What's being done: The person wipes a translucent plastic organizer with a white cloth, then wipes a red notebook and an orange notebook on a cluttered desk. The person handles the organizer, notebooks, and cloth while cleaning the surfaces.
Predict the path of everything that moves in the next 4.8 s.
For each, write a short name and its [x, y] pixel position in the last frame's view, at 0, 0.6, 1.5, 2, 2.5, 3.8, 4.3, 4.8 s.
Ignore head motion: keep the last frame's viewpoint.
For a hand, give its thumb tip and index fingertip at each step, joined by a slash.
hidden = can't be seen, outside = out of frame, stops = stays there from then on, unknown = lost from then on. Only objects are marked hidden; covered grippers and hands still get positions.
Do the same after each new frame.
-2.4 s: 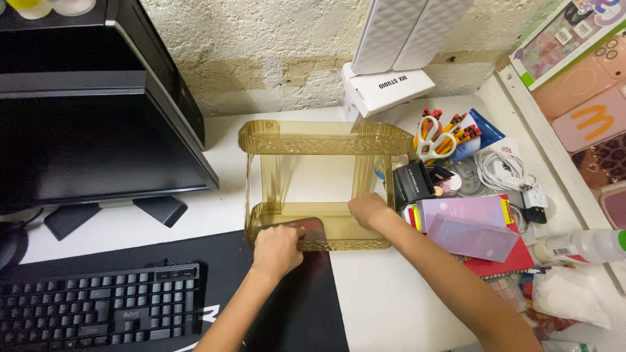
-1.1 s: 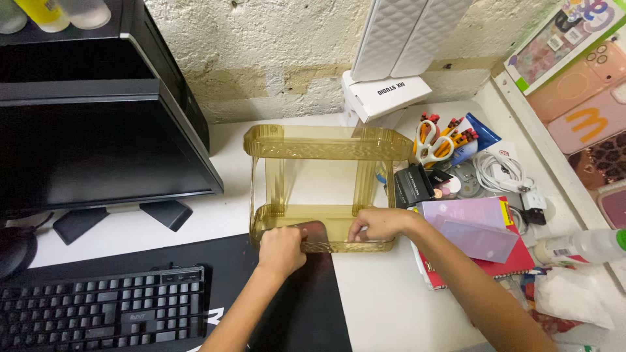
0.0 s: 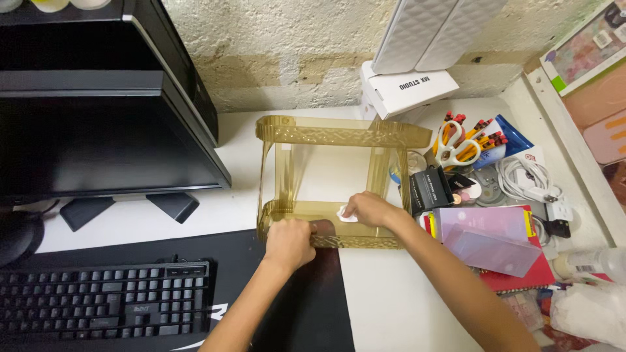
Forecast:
white cloth: [346, 213] [355, 229] [368, 217] [364, 214] [369, 221] [317, 237] [355, 244] [394, 249]
right hand: [359, 215]/[343, 215] [366, 227]/[360, 233] [368, 221]/[378, 228] [374, 215]/[370, 212] [381, 222]/[376, 219] [321, 235]/[322, 236] [348, 245]/[360, 244] [408, 257]/[380, 235]

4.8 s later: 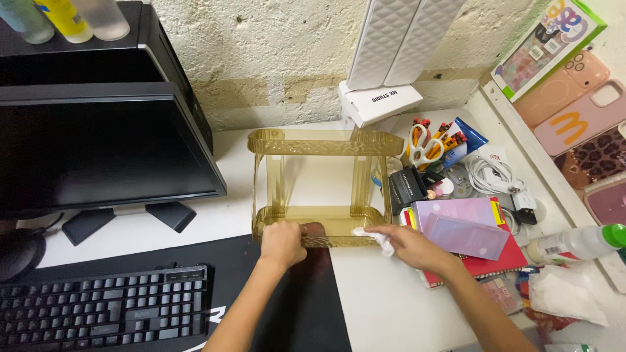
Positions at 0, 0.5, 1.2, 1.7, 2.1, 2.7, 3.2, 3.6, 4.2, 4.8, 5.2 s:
translucent amber two-tier plastic organizer: [323, 187] [322, 186] [323, 187] [318, 186] [321, 185] [320, 186] [320, 185] [321, 185] [319, 186] [313, 177] [306, 180]
white cloth: [379, 241] [371, 242] [322, 250] [326, 246] [342, 240] [375, 239] [333, 239] [305, 246] [271, 251] [324, 227] [323, 232]
left hand: [294, 243]/[303, 235] [293, 244]/[302, 235] [294, 243]/[302, 235] [261, 251]/[274, 219] [261, 252]/[260, 227] [267, 245]/[262, 228] [265, 244]/[262, 228] [264, 245]/[261, 229] [264, 247]/[260, 232] [266, 240]/[261, 228] [267, 245]/[260, 229]
right hand: [392, 246]/[366, 228] [366, 246]/[360, 233] [318, 252]/[312, 242] [322, 245]/[315, 236] [337, 241]/[334, 230] [369, 240]/[365, 228] [328, 242]/[327, 232] [299, 245]/[299, 236] [275, 262]/[267, 243] [333, 234]/[315, 216] [333, 236]/[319, 222]

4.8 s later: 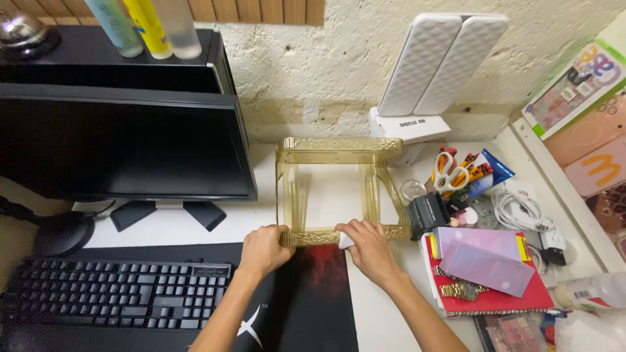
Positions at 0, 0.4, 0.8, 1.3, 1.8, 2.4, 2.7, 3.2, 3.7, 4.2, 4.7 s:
translucent amber two-tier plastic organizer: [339, 192] [332, 194] [343, 201] [356, 216] [342, 222] [348, 202] [355, 202] [360, 208] [350, 218] [322, 226] [309, 264]
white cloth: [345, 240] [344, 245] [349, 248] [364, 269] [397, 240] [411, 198] [413, 202] [419, 207] [423, 188] [389, 167] [411, 182]
left hand: [290, 246]/[287, 235] [291, 251]/[286, 234] [318, 267]/[287, 207] [288, 203]/[300, 211] [285, 236]/[286, 232] [342, 259]/[340, 264] [324, 259]/[322, 264] [319, 202]/[328, 186] [309, 217]/[319, 215] [295, 241]/[301, 238] [298, 222]/[300, 224]
right hand: [354, 247]/[338, 228] [353, 250]/[341, 234] [358, 257]/[352, 247] [368, 279]/[365, 264] [399, 241]/[396, 231] [389, 196]/[385, 196] [402, 213]/[399, 202] [414, 213]/[409, 205] [411, 197]/[409, 189] [382, 178]/[379, 170] [414, 180]/[413, 174]

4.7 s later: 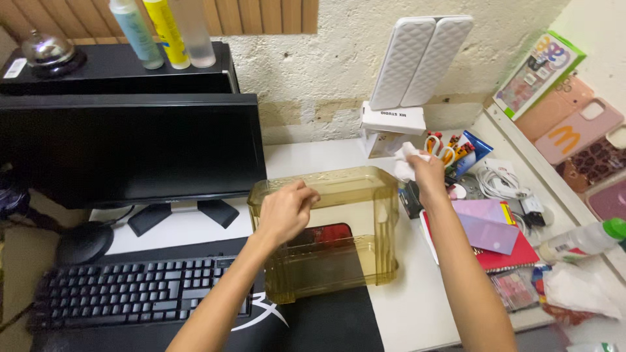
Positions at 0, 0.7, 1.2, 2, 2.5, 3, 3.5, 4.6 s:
white cloth: [406, 161] [371, 179] [373, 201] [372, 210] [370, 185] [377, 213] [378, 223] [381, 184]
left hand: [313, 197]/[314, 200] [315, 185]/[307, 191] [318, 181]/[310, 188] [316, 177]/[307, 185] stops
right hand: [408, 159]/[407, 155] [363, 196]/[376, 172] [358, 226]/[375, 197] [373, 239]/[365, 211] [360, 217]/[363, 182] [370, 249]/[370, 214] [374, 250]/[370, 222] [379, 193]/[373, 191]

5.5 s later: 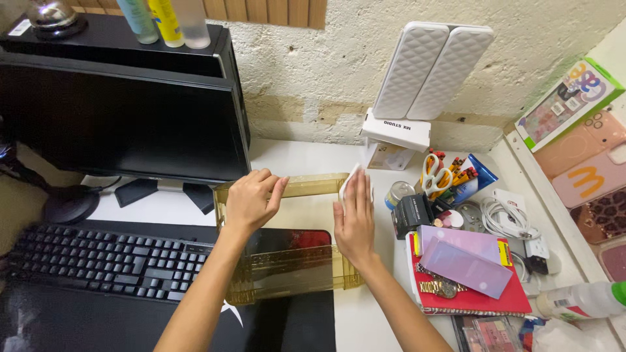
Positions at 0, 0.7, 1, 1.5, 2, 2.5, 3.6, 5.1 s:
white cloth: [349, 183] [320, 182] [296, 183] [305, 188] [303, 184] [239, 194] [229, 278] [227, 260]
left hand: [286, 180]/[278, 187] [278, 181]/[275, 190] [273, 180]/[276, 181] [237, 183]/[237, 191] [223, 192]/[232, 197] [223, 190]/[233, 194] [222, 190]/[231, 196] [218, 190]/[228, 200]
right hand: [336, 202]/[353, 176] [288, 209]/[311, 178] [283, 212]/[283, 182] [302, 203]/[292, 183] [284, 203]/[299, 176] [234, 215]/[233, 187] [241, 305]/[221, 281] [233, 287]/[215, 263]

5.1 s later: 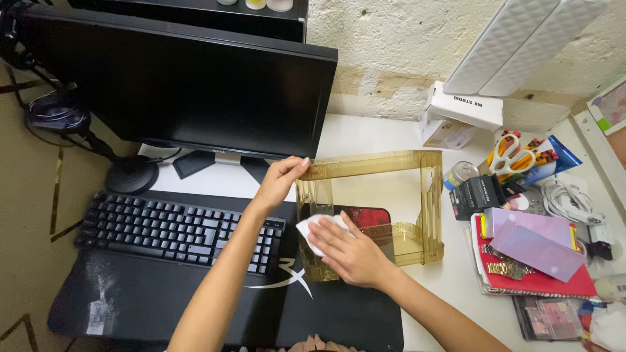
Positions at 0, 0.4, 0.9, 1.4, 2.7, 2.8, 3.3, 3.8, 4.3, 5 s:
translucent amber two-tier plastic organizer: [370, 213] [370, 214] [371, 216] [372, 217] [370, 211] [369, 207] [366, 185] [384, 171] [385, 178] [381, 178]
white cloth: [319, 232] [323, 255] [321, 207] [334, 173] [393, 169] [395, 168] [406, 171] [407, 202] [386, 231] [350, 220]
left hand: [306, 162]/[311, 173] [304, 160]/[312, 171] [304, 160]/[313, 171] [308, 164]/[314, 170] [312, 169]/[312, 172] [317, 169]/[315, 170] [346, 190]/[347, 190] [384, 224]/[376, 215] [342, 195]/[346, 187] [341, 197]/[341, 193]
right hand: [325, 258]/[310, 233] [332, 279]/[314, 263] [325, 234]/[309, 208] [327, 195]/[329, 164] [405, 166]/[405, 140] [407, 164]/[407, 138] [421, 159]/[421, 136] [425, 192]/[421, 175] [397, 225]/[397, 207] [347, 217]/[353, 200]

